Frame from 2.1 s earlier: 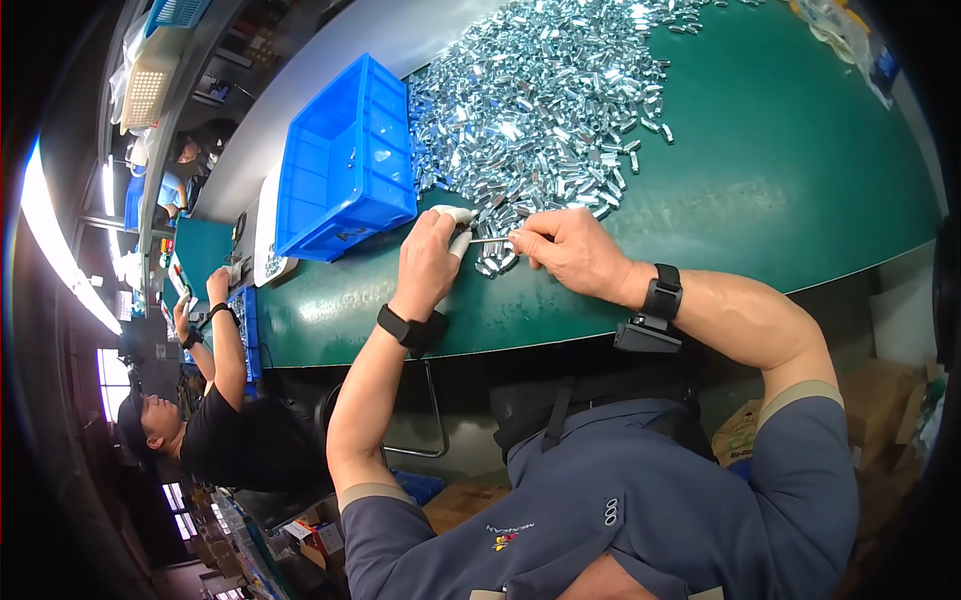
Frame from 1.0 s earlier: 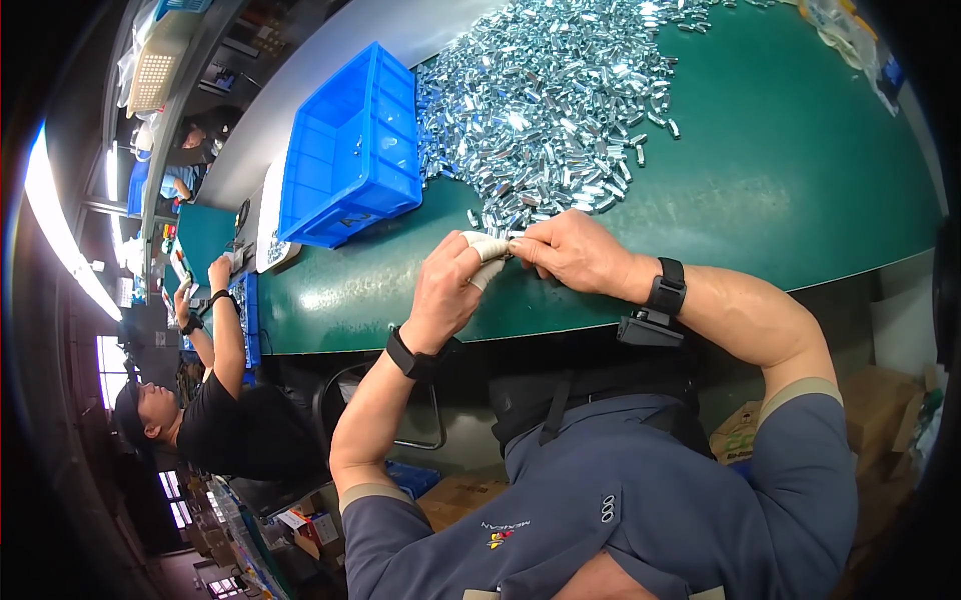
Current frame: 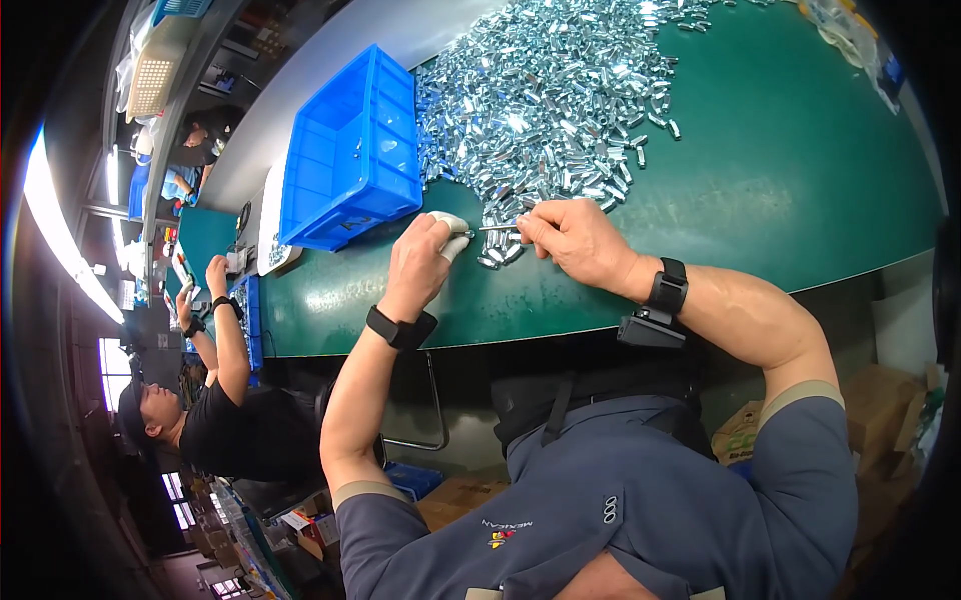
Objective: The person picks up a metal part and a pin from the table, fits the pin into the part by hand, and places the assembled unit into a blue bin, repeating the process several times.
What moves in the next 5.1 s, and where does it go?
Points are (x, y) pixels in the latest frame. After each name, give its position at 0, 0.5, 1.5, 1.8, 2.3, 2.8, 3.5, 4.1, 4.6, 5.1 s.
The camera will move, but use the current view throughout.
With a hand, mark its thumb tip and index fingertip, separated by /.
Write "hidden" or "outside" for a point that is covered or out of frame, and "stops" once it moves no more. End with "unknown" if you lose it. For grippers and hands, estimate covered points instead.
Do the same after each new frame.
thin steel pin: (500, 228) (507, 239) (501, 220) (500, 229) (499, 231) (496, 259) (506, 264) (461, 274) (479, 257) (483, 257)
small silver metal sleeve: (468, 232) (495, 241) hidden hidden hidden hidden hidden hidden hidden hidden
small silver metal sleeve: hidden hidden hidden hidden (440, 238) (468, 265) (499, 268) (453, 286) (471, 271) (475, 271)
left hand: (464, 244)/(465, 230) (488, 255)/(486, 241) (390, 165)/(388, 140) (478, 207)/(489, 179) (440, 248)/(439, 235) (464, 273)/(461, 261) (498, 278)/(495, 264) (460, 288)/(451, 278) (474, 280)/(467, 272) (481, 275)/(473, 268)
right hand: (519, 220)/(530, 245) (518, 234)/(531, 245) (524, 211)/(533, 237) (522, 218)/(529, 243) (519, 222)/(531, 247) (514, 242)/(532, 261) (513, 251)/(534, 273) (566, 335)/(590, 338) unknown

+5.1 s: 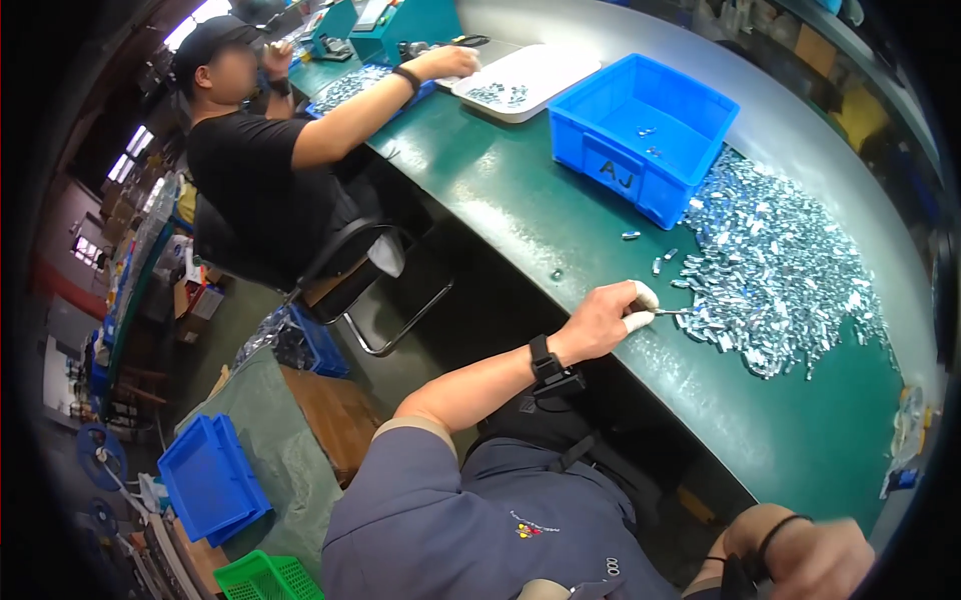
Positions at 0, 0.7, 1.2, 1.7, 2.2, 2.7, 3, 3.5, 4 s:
thin steel pin: (670, 312) (658, 332) (659, 334) (661, 324) (664, 316) (675, 310) (676, 322) (698, 298) (685, 305)
small silver metal sleeve: (653, 312) (647, 328) (645, 329) (660, 157) hidden hidden hidden hidden hidden
small silver metal sleeve: (631, 235) (631, 235) (631, 235) (631, 235) (621, 243) (660, 302) (671, 317) (682, 166) hidden
left hand: (654, 319)/(654, 308) (647, 330)/(649, 318) (640, 330)/(642, 319) (654, 162)/(656, 150) (611, 245)/(617, 235) (652, 305)/(659, 294) (660, 316)/(670, 306) (668, 179)/(674, 167) (628, 271)/(638, 263)

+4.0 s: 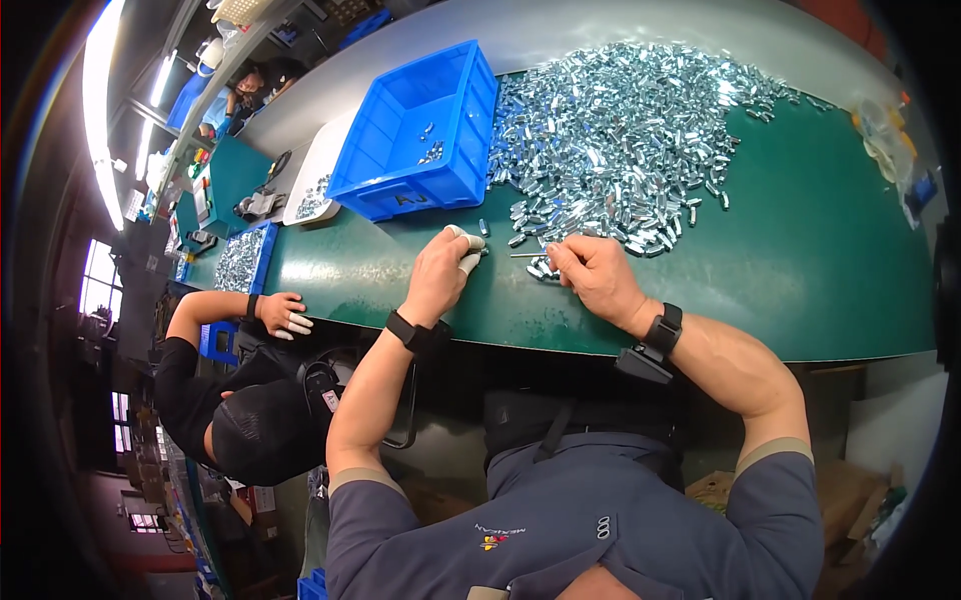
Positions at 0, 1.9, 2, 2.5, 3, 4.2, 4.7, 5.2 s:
thin steel pin: (530, 255) (530, 250) (530, 251) (535, 265) (544, 233) (537, 241) (539, 238) (530, 245)
small silver metal sleeve: (483, 228) (505, 251) (506, 252) (525, 265) (436, 143) hidden hidden hidden
left hand: (478, 260)/(481, 247) (504, 261)/(505, 247) (506, 264)/(507, 249) (525, 275)/(528, 261) (448, 161)/(444, 147) (508, 244)/(507, 230) (499, 204)/(508, 190) (498, 253)/(501, 240)
right hand: (550, 247)/(558, 271) (551, 245)/(557, 266) (550, 246)/(558, 266) (539, 259)/(550, 285) (564, 228)/(562, 256) (554, 236)/(556, 267) (559, 230)/(557, 260) (553, 237)/(553, 262)

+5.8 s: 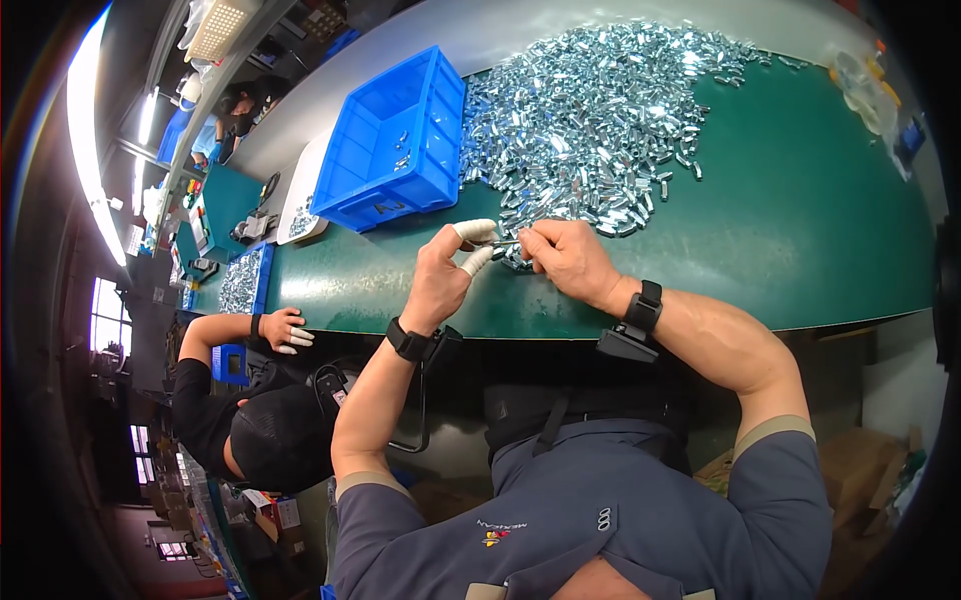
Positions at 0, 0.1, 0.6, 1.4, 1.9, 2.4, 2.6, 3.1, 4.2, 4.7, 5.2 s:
thin steel pin: (508, 242) (508, 238) (511, 221) (506, 233) (507, 249) (512, 222) (508, 224) (499, 240) (501, 245) (506, 235) (513, 211)
small silver metal sleeve: (494, 243) (495, 241) (476, 219) hidden hidden hidden hidden hidden hidden hidden hidden
small silver metal sleeve: hidden hidden hidden (479, 240) (496, 251) (390, 146) hidden hidden hidden hidden hidden
left hand: (490, 250)/(489, 224) (494, 252)/(493, 226) (471, 225)/(468, 203) (478, 251)/(478, 237) (497, 256)/(496, 244) (400, 162)/(394, 149) (478, 243)/(478, 226) (470, 234)/(470, 223) (481, 244)/(480, 235) (484, 234)/(481, 226) (453, 195)/(449, 179)
right hand: (523, 232)/(530, 255) (523, 231)/(530, 255) (530, 218)/(532, 239) (527, 223)/(533, 242) (519, 237)/(531, 264) (531, 212)/(534, 242) (527, 216)/(531, 244) (520, 231)/(528, 253) (517, 240)/(528, 268) (523, 233)/(528, 246) (534, 213)/(536, 228)

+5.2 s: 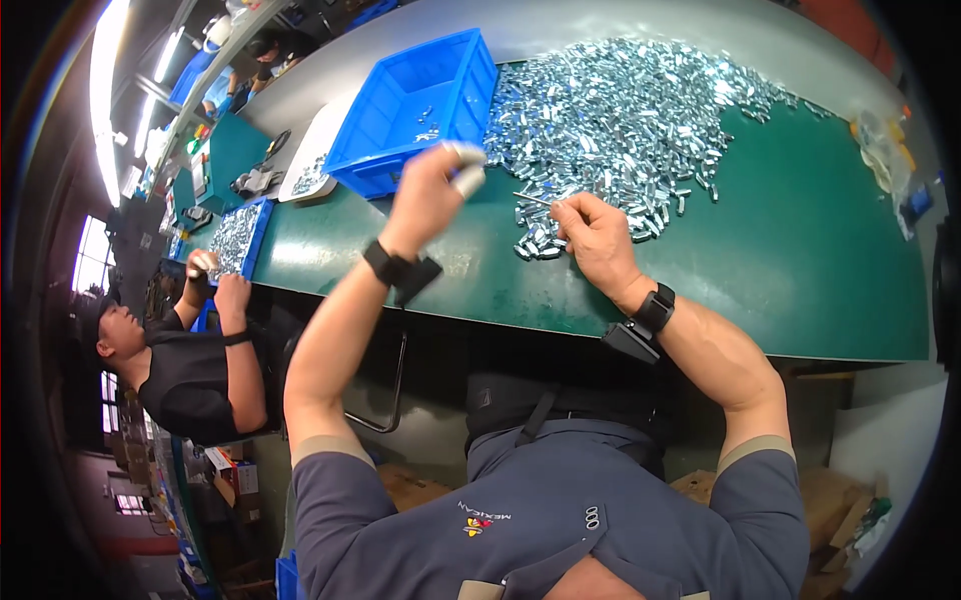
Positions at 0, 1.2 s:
thin steel pin: (533, 199) (519, 249)
left hand: (475, 174)/(474, 157) (511, 257)/(507, 244)
right hand: (554, 205)/(553, 221) (526, 246)/(537, 269)

